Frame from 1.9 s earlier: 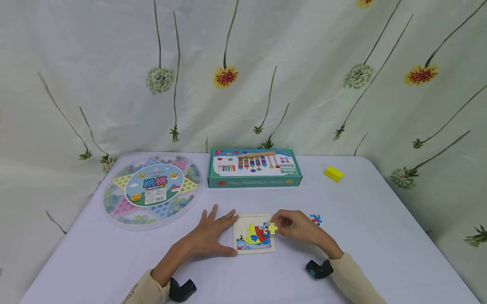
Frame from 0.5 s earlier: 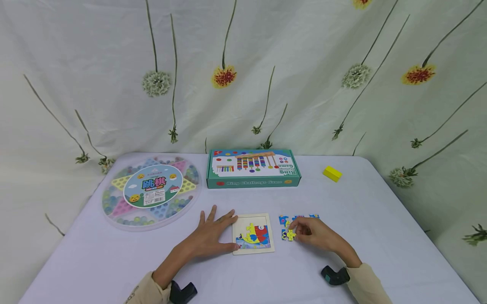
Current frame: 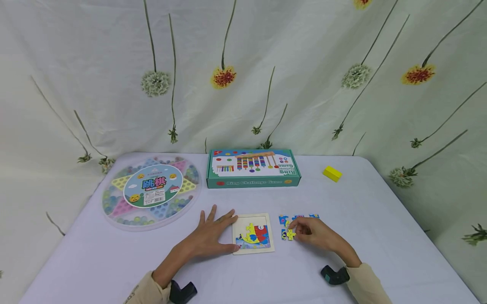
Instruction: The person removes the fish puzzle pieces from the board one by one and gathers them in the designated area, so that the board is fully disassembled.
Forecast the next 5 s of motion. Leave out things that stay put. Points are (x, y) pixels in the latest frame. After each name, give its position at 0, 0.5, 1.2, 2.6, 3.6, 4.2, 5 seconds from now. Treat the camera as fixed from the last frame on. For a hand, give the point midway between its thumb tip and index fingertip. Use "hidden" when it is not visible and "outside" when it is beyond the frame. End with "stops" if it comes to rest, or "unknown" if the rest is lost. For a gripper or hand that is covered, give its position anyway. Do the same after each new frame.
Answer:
right hand: (283, 234) (282, 234) (282, 233) (252, 224) (245, 231) stops

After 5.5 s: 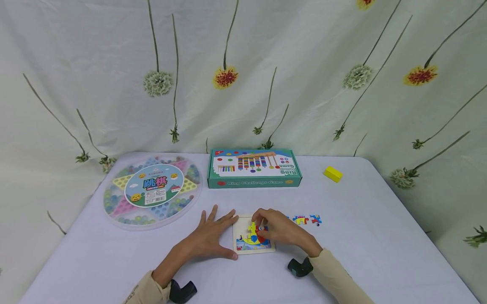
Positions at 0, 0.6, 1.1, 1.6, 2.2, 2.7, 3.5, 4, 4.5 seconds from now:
yellow and blue fish body puzzle piece: (253, 231) (252, 232) (252, 231) (254, 230) (280, 228) (293, 231) (304, 235) stops
right hand: (245, 228) (244, 227) (244, 226) (247, 226) (271, 224) (287, 228) (295, 229) stops

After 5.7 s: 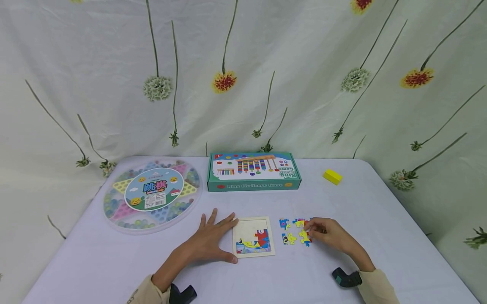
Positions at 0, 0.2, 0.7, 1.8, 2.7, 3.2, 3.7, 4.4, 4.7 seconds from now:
red and blue fish tail puzzle piece: (262, 236) (262, 236) (262, 236) (262, 236) (262, 236) (262, 235) (262, 235) (265, 226) (273, 222)
right hand: (297, 232) (297, 231) (292, 227) (252, 233) (252, 236) (252, 236) (253, 235) (256, 228) (264, 224)

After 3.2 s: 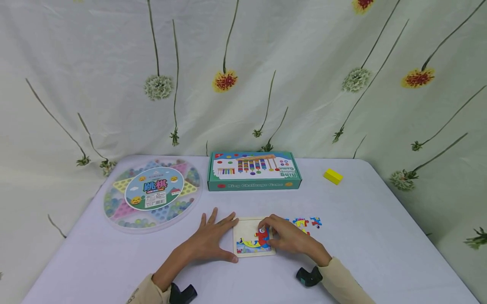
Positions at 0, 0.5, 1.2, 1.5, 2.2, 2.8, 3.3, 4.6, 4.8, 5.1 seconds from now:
red and blue fish tail puzzle piece: (263, 235) (262, 235) (265, 226) (274, 222) (300, 221) (314, 228) (321, 233) stops
right hand: (252, 236) (253, 235) (257, 227) (264, 223) (290, 223) (306, 228) (314, 233) stops

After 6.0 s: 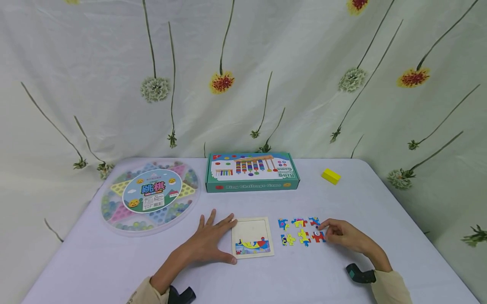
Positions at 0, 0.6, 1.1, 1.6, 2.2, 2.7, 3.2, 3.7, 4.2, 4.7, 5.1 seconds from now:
right hand: (311, 232) (304, 227) (268, 223) (239, 234) (236, 241) stops

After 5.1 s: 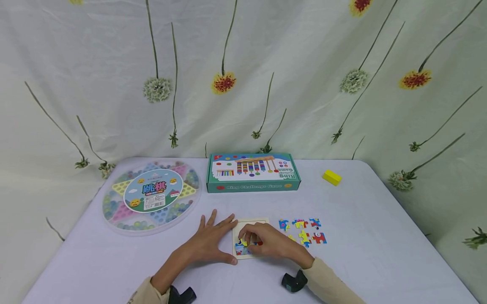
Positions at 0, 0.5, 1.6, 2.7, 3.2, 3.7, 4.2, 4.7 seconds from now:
light blue corner puzzle piece: (241, 248) (241, 248) (241, 249) (265, 247) (283, 250) (292, 256) stops
right hand: (234, 243) (234, 243) (234, 243) (257, 241) (275, 245) (282, 250) stops

